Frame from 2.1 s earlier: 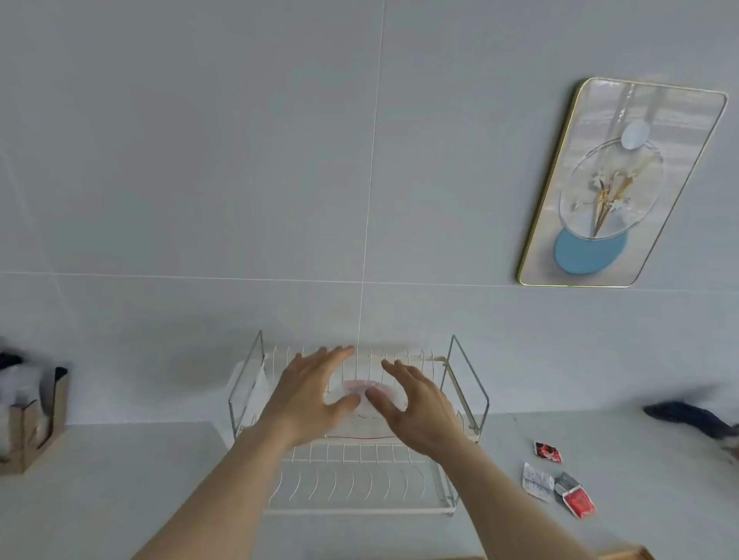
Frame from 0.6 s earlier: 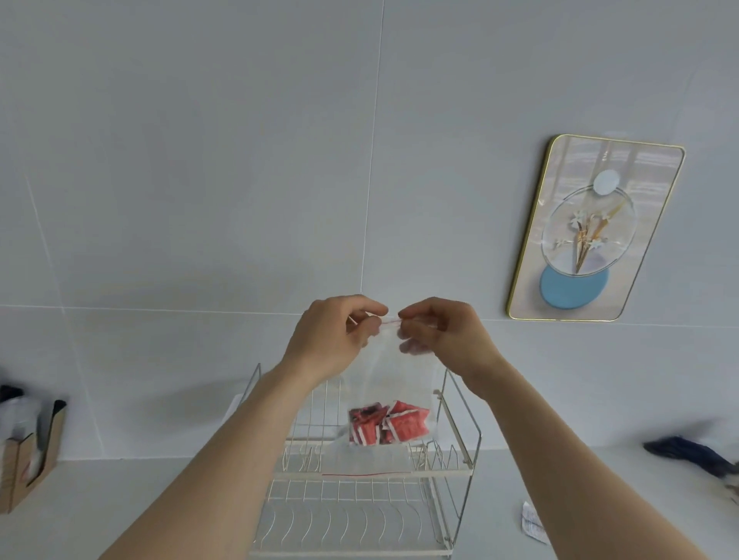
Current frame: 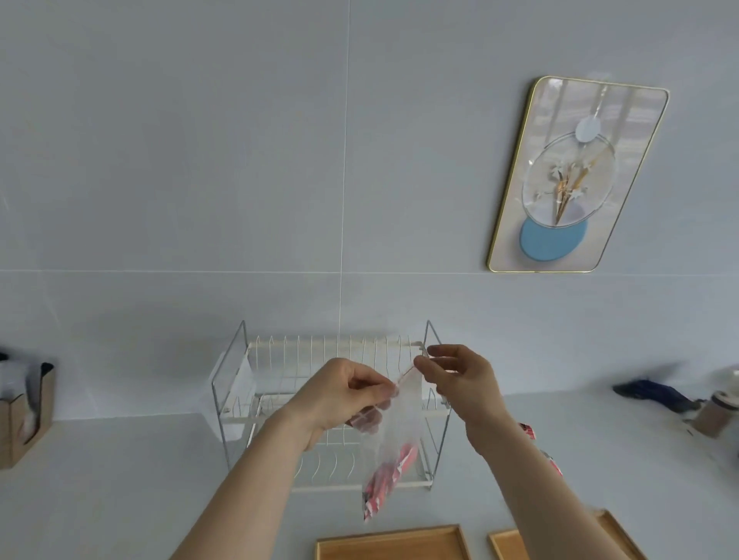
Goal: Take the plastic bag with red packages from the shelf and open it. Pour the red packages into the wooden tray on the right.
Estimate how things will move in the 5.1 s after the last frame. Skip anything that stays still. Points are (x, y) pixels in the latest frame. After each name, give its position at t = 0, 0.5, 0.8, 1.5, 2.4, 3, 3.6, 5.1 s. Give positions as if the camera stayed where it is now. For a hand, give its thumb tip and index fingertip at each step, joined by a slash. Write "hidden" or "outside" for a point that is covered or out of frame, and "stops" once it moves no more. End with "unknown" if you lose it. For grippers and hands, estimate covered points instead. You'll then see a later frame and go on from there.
clear zip bag for red packets: (390, 445) (389, 540) (376, 553) (371, 525) (486, 471) (530, 441) (598, 513) (609, 524)
bunch of red packets: (387, 481) outside outside (373, 540) (461, 511) (565, 477) (623, 512) (605, 549)
left hand: (395, 394)/(395, 399) (397, 484)/(400, 494) (396, 519)/(396, 519) (330, 500)/(332, 505) (466, 519)/(467, 501) (575, 471)/(563, 464) (613, 488)/(586, 449) (575, 518)/(573, 511)
right hand: (417, 362)/(426, 357) (394, 476)/(388, 492) (393, 510)/(383, 520) (423, 506)/(416, 516) (500, 416)/(494, 437) (567, 490)/(550, 478) (633, 517)/(630, 509) (632, 498)/(625, 495)

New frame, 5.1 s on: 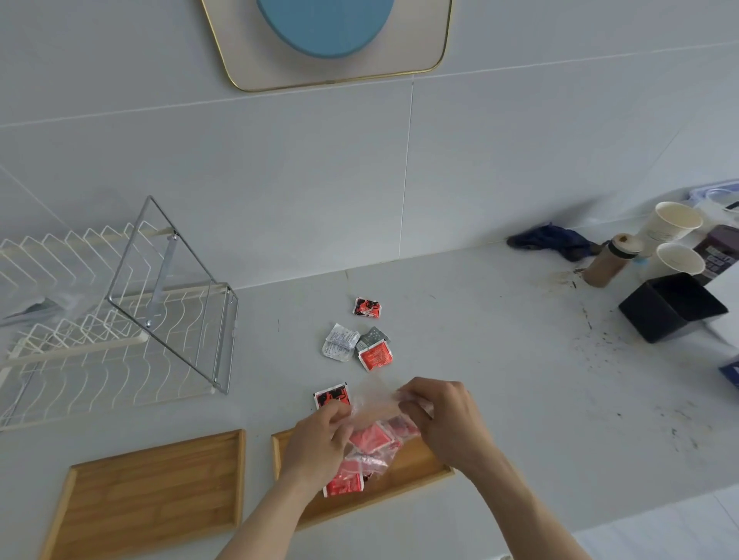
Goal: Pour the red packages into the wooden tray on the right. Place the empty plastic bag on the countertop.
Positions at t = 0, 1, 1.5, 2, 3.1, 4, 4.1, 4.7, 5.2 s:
clear zip bag for red packets: (374, 430) (374, 429) (386, 417) (366, 413) (233, 468) outside outside outside outside
bunch of red packets: (364, 454) (348, 463) (362, 457) (335, 466) (261, 484) stops
left hand: (348, 421)/(353, 411) (343, 419)/(344, 399) (355, 413)/(358, 418) (336, 411)/(330, 425) (194, 485)/(163, 444) outside outside outside outside
right hand: (405, 401)/(397, 399) (409, 416)/(421, 437) (423, 401)/(416, 403) (400, 389)/(396, 394) (288, 409)/(291, 401) outside outside outside outside

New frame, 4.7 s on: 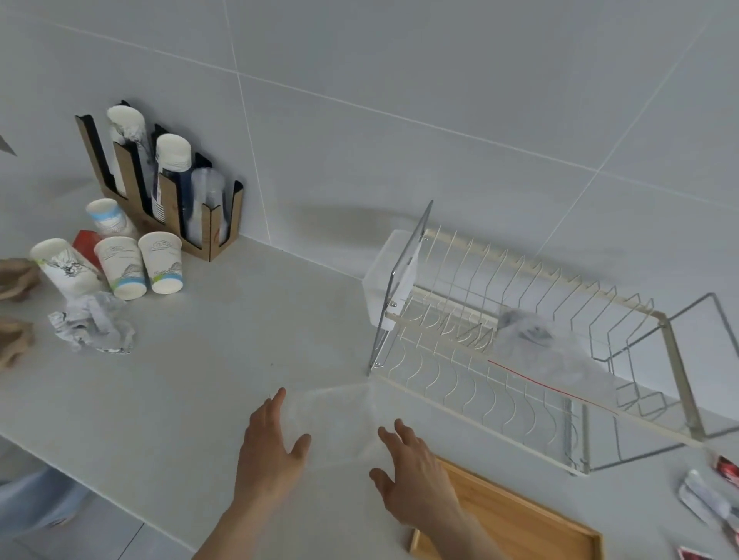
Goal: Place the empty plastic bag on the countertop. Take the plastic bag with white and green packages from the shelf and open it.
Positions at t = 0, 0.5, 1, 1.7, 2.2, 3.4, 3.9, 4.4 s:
clear zip bag for white and green packets: (548, 358) (548, 358) (548, 358) (679, 325) outside outside outside outside
bunch of white and green packets: (531, 333) (531, 333) (531, 333) (640, 342) outside outside outside outside
left hand: (305, 435)/(278, 390) (427, 315)/(405, 272) (544, 400)/(571, 365) outside outside outside outside (655, 541)/(673, 547)
right hand: (374, 465)/(381, 421) (495, 404)/(486, 371) (555, 431)/(558, 371) outside outside outside outside outside

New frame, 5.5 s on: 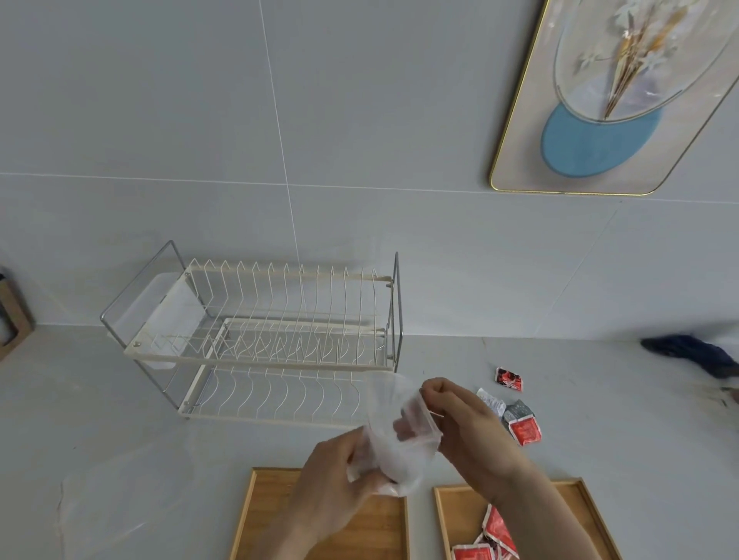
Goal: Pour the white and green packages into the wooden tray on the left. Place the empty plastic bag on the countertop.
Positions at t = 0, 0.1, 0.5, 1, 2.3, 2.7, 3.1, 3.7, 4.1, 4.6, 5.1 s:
clear zip bag for white and green packets: (395, 435) (364, 427) (343, 430) (340, 474) (361, 483) (374, 471) (369, 448) (223, 464) (148, 476) (123, 482) (134, 474)
bunch of white and green packets: (387, 468) (380, 464) (373, 460) (389, 473) (336, 538) (336, 518) stops
left hand: (398, 476)/(390, 452) (376, 459)/(371, 443) (369, 462)/(360, 459) (301, 452)/(276, 425) (343, 473)/(339, 441) (347, 505)/(338, 455) (326, 477)/(315, 466) (163, 523)/(153, 510) (59, 535)/(51, 513) (61, 530)/(14, 496) (120, 503)/(98, 455)
right hand: (423, 399)/(419, 405) (444, 396)/(427, 408) (372, 493)/(368, 479) (388, 479)/(393, 484) (381, 492)/(383, 495) (403, 474)/(393, 477) (389, 473)/(379, 471) (278, 458)/(278, 457) (188, 468)/(207, 438) (132, 496)/(173, 448) (143, 491)/(197, 425)

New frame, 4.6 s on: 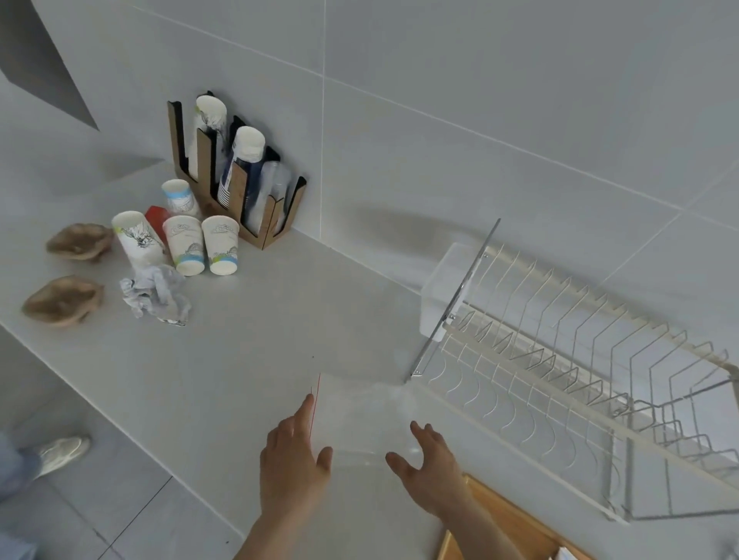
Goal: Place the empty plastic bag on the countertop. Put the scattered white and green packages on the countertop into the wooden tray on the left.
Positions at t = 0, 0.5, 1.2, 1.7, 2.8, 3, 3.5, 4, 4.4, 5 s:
left hand: (328, 443)/(303, 392) (382, 452)/(368, 393) outside/(597, 487) outside outside outside outside outside (531, 555)/(542, 545) (567, 552)/(556, 490)
right hand: (390, 450)/(415, 417) (426, 466)/(456, 414) outside outside outside outside outside outside outside outside/(608, 546)

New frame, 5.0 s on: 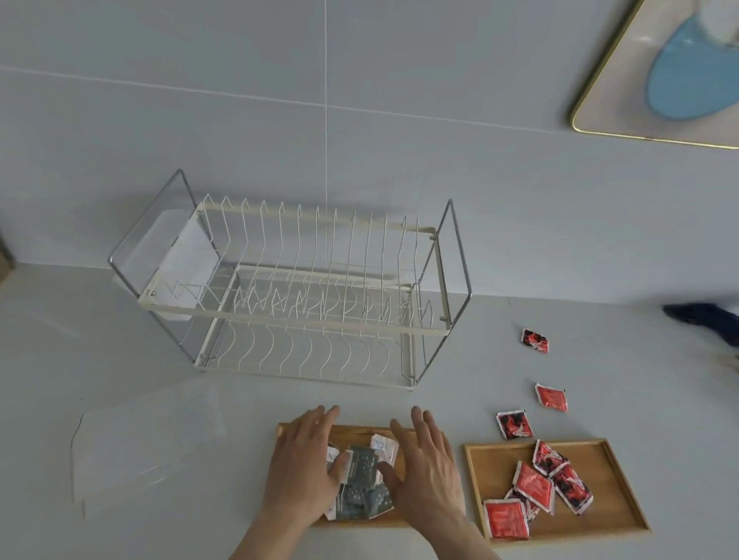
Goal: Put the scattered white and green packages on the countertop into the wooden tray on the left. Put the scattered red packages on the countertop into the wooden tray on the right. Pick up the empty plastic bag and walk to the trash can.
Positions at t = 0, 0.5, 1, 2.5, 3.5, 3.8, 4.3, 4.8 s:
red and black packet: (514, 424) (514, 424) (514, 424) (516, 405) (522, 468) stops
red packet: (551, 397) (551, 397) (550, 397) (560, 389) (574, 477) (570, 481) stops
red and black packet: (535, 341) (535, 341) (535, 341) (547, 382) (557, 464) stops
left hand: (349, 443)/(334, 397) (472, 430)/(461, 379) (531, 415)/(530, 386) (524, 402)/(520, 391) (542, 468)/(524, 444) (545, 472)/(530, 451) (528, 457)/(508, 407) (371, 453)/(349, 400)
right hand: (380, 460)/(392, 416) (478, 423)/(494, 385) (560, 400)/(551, 373) (558, 384)/(558, 371) (566, 469)/(564, 462) (568, 480)/(563, 454) (546, 458)/(545, 413) (406, 466)/(423, 403)

